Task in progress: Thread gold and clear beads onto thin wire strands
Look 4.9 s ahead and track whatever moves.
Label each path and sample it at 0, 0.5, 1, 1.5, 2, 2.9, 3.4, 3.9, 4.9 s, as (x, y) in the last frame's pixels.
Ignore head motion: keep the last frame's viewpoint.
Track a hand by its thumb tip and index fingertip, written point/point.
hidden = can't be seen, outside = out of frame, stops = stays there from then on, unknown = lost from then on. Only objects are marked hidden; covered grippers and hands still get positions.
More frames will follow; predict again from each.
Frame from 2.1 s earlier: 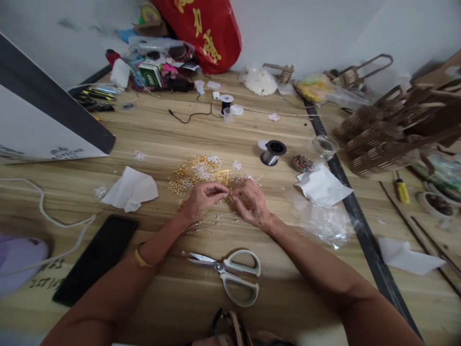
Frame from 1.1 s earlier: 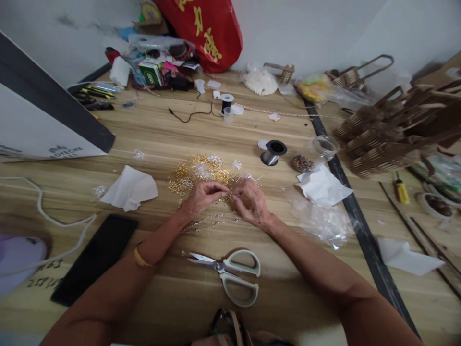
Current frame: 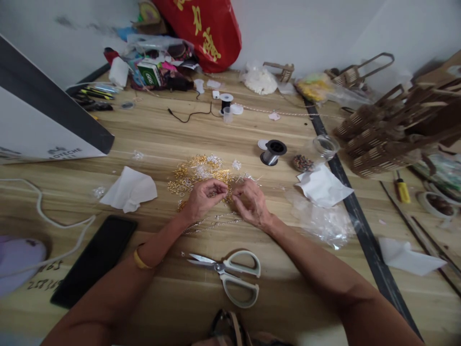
left hand: (228, 196)/(227, 191) (228, 195)/(229, 194) (227, 193)/(227, 191) (228, 195)/(227, 192) (229, 197)/(229, 193) (228, 197)/(228, 193) (225, 188)/(223, 184) (275, 237)/(278, 239) (346, 294)/(339, 287)

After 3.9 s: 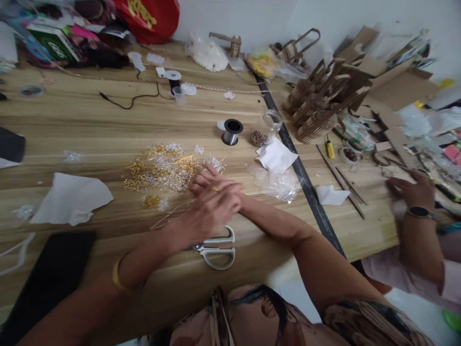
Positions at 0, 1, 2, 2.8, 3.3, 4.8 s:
left hand: (236, 206)/(240, 207) (291, 231)/(289, 229) (188, 176)/(192, 177) (190, 178)/(193, 183) (190, 177)/(192, 186) (191, 177)/(192, 187)

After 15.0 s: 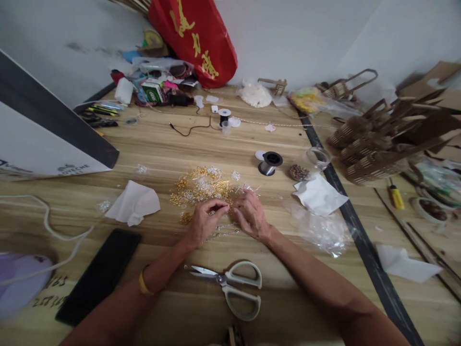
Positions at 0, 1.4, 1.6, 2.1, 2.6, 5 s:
thin wire strand with beads: (230, 207) (230, 207) (230, 207) (230, 206) (229, 205) (236, 215)
left hand: (228, 208)/(230, 208) (229, 210)/(231, 210) (229, 209)/(231, 209) (228, 208)/(230, 209) (228, 208)/(230, 209) (235, 214)/(234, 218)
right hand: (235, 210)/(232, 208) (235, 211)/(231, 209) (235, 211)/(231, 208) (234, 210)/(231, 208) (234, 211)/(230, 208) (149, 297)/(135, 289)

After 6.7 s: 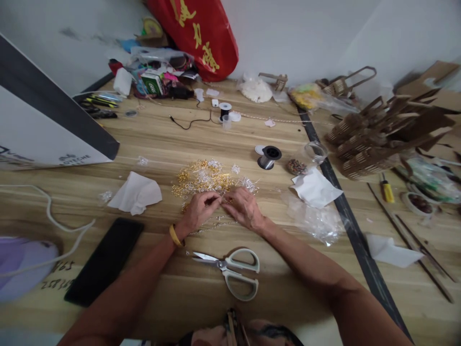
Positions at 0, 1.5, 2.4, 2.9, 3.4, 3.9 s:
thin wire strand with beads: (223, 199) (232, 193) (228, 195) stops
left hand: (221, 200)/(222, 205) (218, 203)/(216, 200) (214, 197)/(212, 199) (216, 202)/(216, 203) (214, 197)/(216, 198) (216, 200)/(215, 203)
right hand: (224, 206)/(224, 200) (236, 193)/(233, 195) (231, 196)/(229, 196) stops

